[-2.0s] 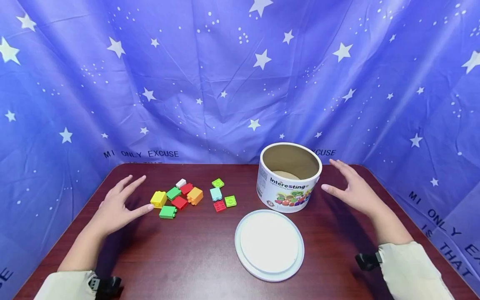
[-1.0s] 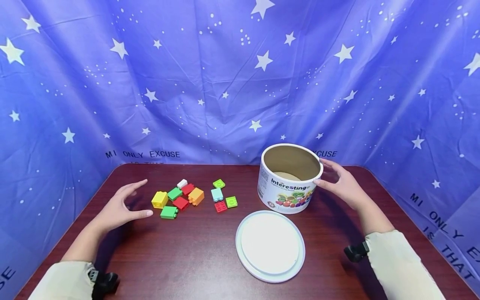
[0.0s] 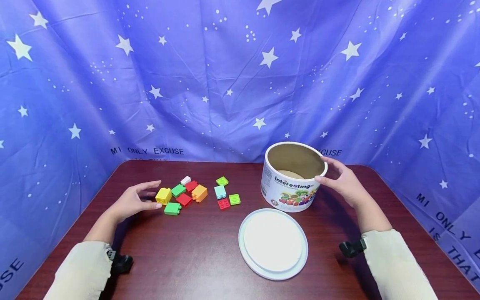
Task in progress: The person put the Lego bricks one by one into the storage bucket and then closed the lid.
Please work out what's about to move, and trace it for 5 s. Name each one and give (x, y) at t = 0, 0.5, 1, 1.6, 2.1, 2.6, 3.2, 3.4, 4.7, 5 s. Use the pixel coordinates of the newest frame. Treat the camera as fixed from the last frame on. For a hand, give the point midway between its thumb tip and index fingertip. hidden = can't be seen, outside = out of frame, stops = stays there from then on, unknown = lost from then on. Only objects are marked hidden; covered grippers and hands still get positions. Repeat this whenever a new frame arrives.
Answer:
yellow Lego brick: (163, 196) (164, 195) (165, 190) (187, 181) (208, 180) (219, 178) (235, 174) (241, 170) (279, 152) (282, 149)
left hand: (163, 194) (170, 195) (170, 190) (192, 182) (213, 180) (225, 180) (241, 175) (247, 171) (285, 153) (290, 149)

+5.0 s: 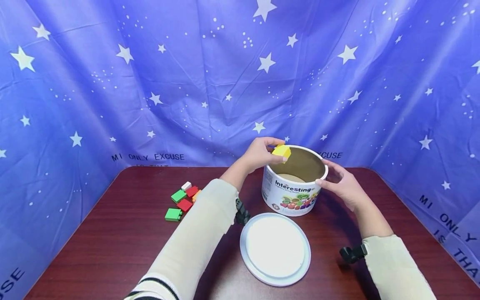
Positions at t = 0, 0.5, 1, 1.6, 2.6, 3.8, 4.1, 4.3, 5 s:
yellow Lego brick: (282, 152) (298, 179) hidden hidden hidden hidden hidden hidden hidden
left hand: (290, 152) (285, 149) (270, 148) (255, 152) (231, 163) (192, 185) (180, 191) (174, 195) (164, 202)

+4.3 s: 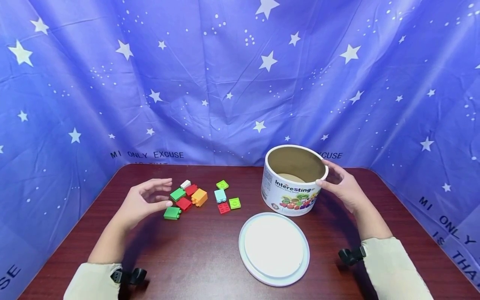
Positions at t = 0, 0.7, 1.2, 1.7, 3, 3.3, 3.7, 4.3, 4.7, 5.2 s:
green Lego brick: (173, 213) (173, 213) (173, 213) (173, 214) (188, 207) (195, 203) (204, 200) (214, 196) (224, 192) (240, 185)
left hand: (173, 193) (163, 201) (170, 209) (172, 215) (190, 208) (196, 205) (206, 201) (216, 198) (226, 194) (242, 186)

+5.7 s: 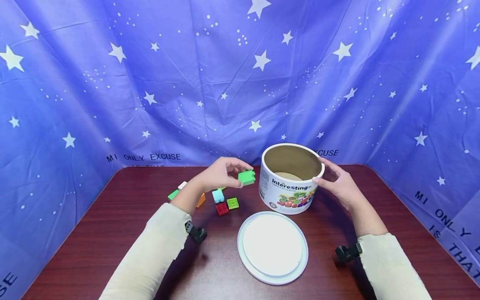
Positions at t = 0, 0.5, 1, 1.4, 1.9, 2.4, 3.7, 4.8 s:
green Lego brick: (247, 178) (259, 169) (271, 163) (283, 160) hidden hidden hidden hidden
left hand: (250, 179) (263, 170) (276, 164) (288, 160) (286, 158) (269, 159) (223, 178) (183, 188)

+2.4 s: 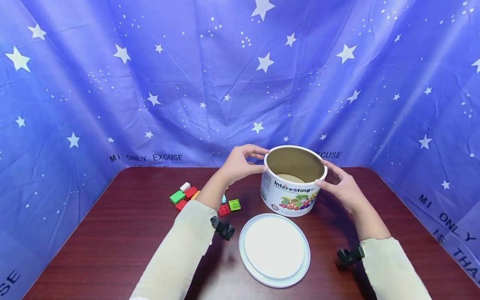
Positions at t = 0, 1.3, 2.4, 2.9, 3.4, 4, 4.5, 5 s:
green Lego brick: (177, 197) (177, 197) (177, 197) (177, 197) (178, 195) (177, 197) (179, 195) (189, 195)
left hand: (272, 161) (226, 179) (186, 189) (180, 194) (180, 196) (178, 197) (179, 194) (190, 193)

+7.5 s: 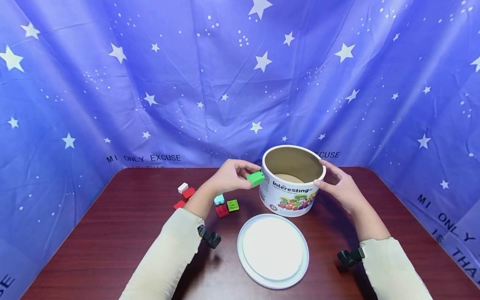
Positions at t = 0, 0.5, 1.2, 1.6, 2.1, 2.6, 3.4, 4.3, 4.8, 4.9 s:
green Lego brick: (256, 178) (269, 172) (279, 161) hidden hidden hidden hidden hidden hidden hidden
left hand: (259, 179) (272, 171) (284, 162) (284, 160) (266, 168) (244, 176) (203, 190) (177, 194) (177, 200) (179, 202)

